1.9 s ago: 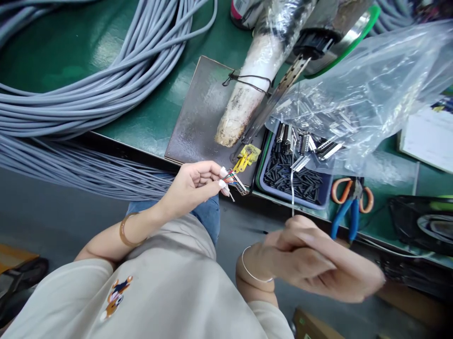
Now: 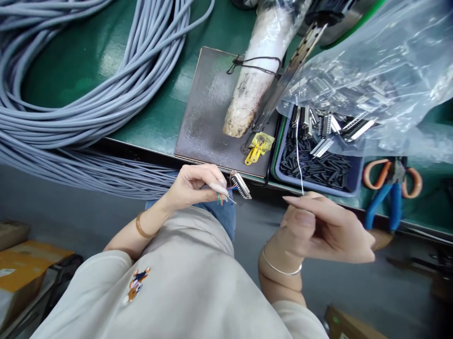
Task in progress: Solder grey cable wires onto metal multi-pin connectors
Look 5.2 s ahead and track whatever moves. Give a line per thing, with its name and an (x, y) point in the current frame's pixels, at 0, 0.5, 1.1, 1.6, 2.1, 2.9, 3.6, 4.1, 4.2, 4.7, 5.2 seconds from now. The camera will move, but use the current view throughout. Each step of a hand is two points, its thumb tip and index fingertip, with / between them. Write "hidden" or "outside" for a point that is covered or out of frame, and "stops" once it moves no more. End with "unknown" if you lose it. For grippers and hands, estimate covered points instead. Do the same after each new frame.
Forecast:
metal multi-pin connector: (241, 185) (239, 182) (244, 184) (221, 178) (223, 175) (245, 163) (246, 152) stops
grey cable with coloured wires: (212, 187) (213, 189) (221, 182) (191, 189) (193, 185) (223, 171) (219, 162) stops
thin solder wire: (299, 169) (277, 168) (278, 149) (279, 154) (280, 158) (271, 144) (276, 133) stops
left hand: (230, 200)/(220, 196) (229, 203)/(218, 194) (242, 184)/(230, 182) (196, 184)/(187, 185) (200, 181)/(191, 181) (246, 179)/(231, 174) (242, 159)/(232, 163) (250, 154)/(233, 160) (247, 156)/(232, 162) (243, 161)/(230, 165) (242, 158)/(235, 162)
right hand: (288, 204)/(274, 194) (225, 204)/(228, 193) (283, 174)/(266, 172) (262, 191)/(267, 194) (260, 196)/(266, 191) (254, 173)/(258, 177) (250, 168)/(255, 175) (249, 166)/(254, 171) (248, 168)/(253, 176) (250, 169)/(253, 175) (247, 163)/(250, 168)

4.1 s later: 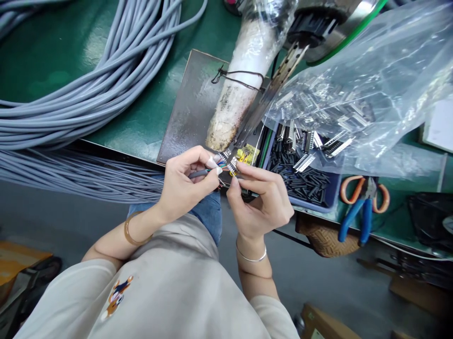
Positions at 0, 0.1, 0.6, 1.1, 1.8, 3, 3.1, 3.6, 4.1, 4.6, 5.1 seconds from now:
metal multi-pin connector: (229, 164) (228, 163) (226, 165) (227, 163) (224, 164) (223, 162) (225, 163) (225, 161) (223, 161) (238, 191) (220, 235)
grey cable with coloured wires: (200, 173) (199, 174) (198, 176) (198, 173) (199, 176) (199, 173) (199, 175) (198, 172) (197, 172) (207, 196) (186, 233)
thin solder wire: (258, 146) (257, 147) (259, 149) (257, 146) (256, 147) (251, 149) (253, 147) (249, 146) (248, 148) (255, 165) (254, 202)
left hand: (230, 169)/(214, 174) (227, 171)/(213, 175) (224, 175)/(211, 178) (223, 172)/(216, 176) (224, 175)/(211, 175) (225, 178)/(209, 174) (228, 181)/(211, 174) (223, 170)/(210, 172) (225, 170)/(209, 172) (230, 202)/(221, 190) (216, 254)/(202, 228)
right hand: (231, 179)/(235, 186) (230, 181)/(233, 190) (231, 182)/(234, 190) (229, 176)/(231, 183) (229, 179)/(234, 187) (226, 178)/(228, 188) (229, 177)/(234, 185) (227, 172)/(231, 179) (223, 176)/(226, 183) (235, 194)/(242, 200) (222, 238)/(234, 234)

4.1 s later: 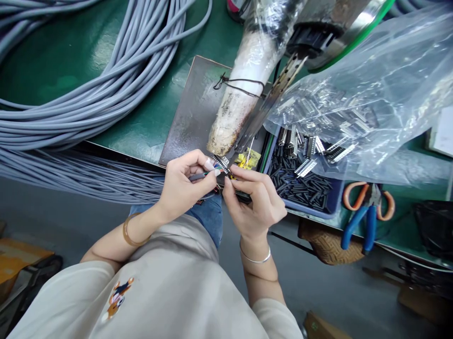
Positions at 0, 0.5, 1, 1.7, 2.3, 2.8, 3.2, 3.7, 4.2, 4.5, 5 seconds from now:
metal multi-pin connector: (224, 165) (238, 195) (219, 239) (223, 220) (214, 214) (230, 206) (230, 196) (223, 187) (223, 174) (224, 168) (227, 165)
grey cable with coloured wires: (198, 175) (208, 199) (186, 236) (180, 231) (185, 219) (198, 208) (201, 204) (196, 194) (195, 182) (195, 176) (196, 174)
thin solder wire: (249, 153) (255, 169) (253, 207) (250, 193) (240, 188) (253, 178) (260, 186) (255, 176) hidden hidden hidden
left hand: (226, 174)/(210, 175) (230, 206)/(221, 194) (214, 258)/(202, 231) (193, 231)/(203, 222) (193, 221)/(190, 214) (222, 216)/(208, 208) (229, 211)/(208, 201) (219, 197)/(202, 190) (220, 182)/(208, 180) (221, 177)/(208, 177) (222, 173)/(209, 174)
right hand: (223, 180)/(226, 187) (236, 198)/(242, 204) (221, 242)/(233, 238) (225, 217)/(233, 225) (216, 218)/(220, 225) (241, 204)/(235, 206) (234, 208)/(230, 212) (229, 202)/(228, 206) (227, 191)/(225, 199) (231, 185)/(229, 194) (230, 177)/(228, 183)

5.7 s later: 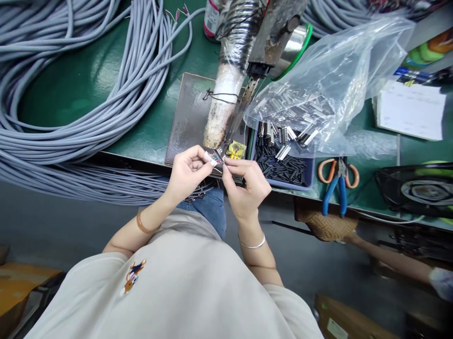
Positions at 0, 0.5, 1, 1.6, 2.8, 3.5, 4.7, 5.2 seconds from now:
metal multi-pin connector: (219, 158) (218, 158) (222, 167) (236, 193) (226, 172) (230, 181) (222, 173) (216, 163)
grey cable with coloured wires: (199, 167) (198, 165) (200, 175) (217, 199) (204, 184) (203, 190) (201, 186) (198, 172)
thin solder wire: hidden hidden (246, 160) hidden (242, 150) hidden hidden (241, 155)
small black sleeve: hidden hidden hidden (277, 161) (229, 180) hidden hidden hidden
left hand: (221, 165)/(208, 165) (218, 163)/(208, 163) (217, 175)/(212, 175) (220, 202)/(230, 204) (222, 184)/(220, 182) (221, 193)/(221, 193) (218, 188)/(211, 187) (214, 173)/(201, 173)
right hand: (225, 167)/(224, 172) (223, 165)/(222, 171) (221, 184)/(223, 185) (277, 160)/(277, 168) (233, 178)/(231, 180) (232, 180)/(228, 172) (226, 172)/(220, 167) (254, 178)/(259, 167)

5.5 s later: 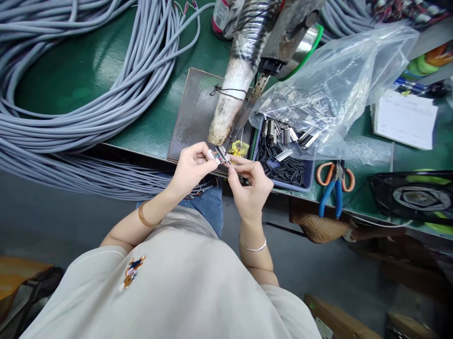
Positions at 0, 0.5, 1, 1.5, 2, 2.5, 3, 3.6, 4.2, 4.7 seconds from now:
left hand: (222, 163)/(209, 162) (220, 161)/(209, 159) (226, 157)/(210, 157) (222, 157)/(209, 158) (222, 161)/(209, 160) (223, 167)/(217, 167) (218, 167)/(215, 168) (221, 157)/(217, 158) (220, 160)/(218, 161) (222, 156)/(217, 157)
right hand: (230, 168)/(232, 172) (230, 165)/(234, 170) (231, 161)/(231, 165) (228, 160)/(229, 166) (230, 161)/(232, 170) (234, 165)/(235, 171) (272, 180)/(281, 170) (229, 161)/(229, 164) (229, 165)/(230, 167) (228, 161)/(228, 165)

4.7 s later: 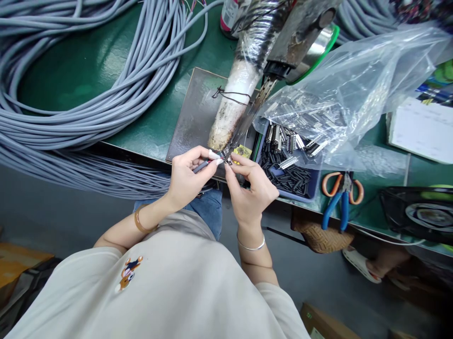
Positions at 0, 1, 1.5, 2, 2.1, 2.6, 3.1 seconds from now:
metal multi-pin connector: (226, 157) (224, 163) (225, 188) hidden hidden hidden hidden
grey cable with coloured wires: (201, 166) (202, 175) (206, 191) hidden hidden hidden hidden
thin solder wire: hidden hidden (246, 166) (299, 196) (294, 197) (286, 193) (269, 184)
bunch of grey cables: hidden hidden hidden hidden hidden (132, 87) (151, 155)
left hand: (221, 161)/(217, 162) (221, 173)/(217, 173) (225, 196)/(219, 197) (198, 182)/(199, 178) (173, 145)/(176, 133) (123, 113)/(124, 92) (138, 178)/(135, 156)
right hand: (227, 167)/(227, 171) (229, 175)/(227, 179) (245, 186)/(247, 187) (312, 272)/(289, 240) (299, 259)/(283, 234) (283, 222)/(267, 211) (285, 204)/(270, 192)

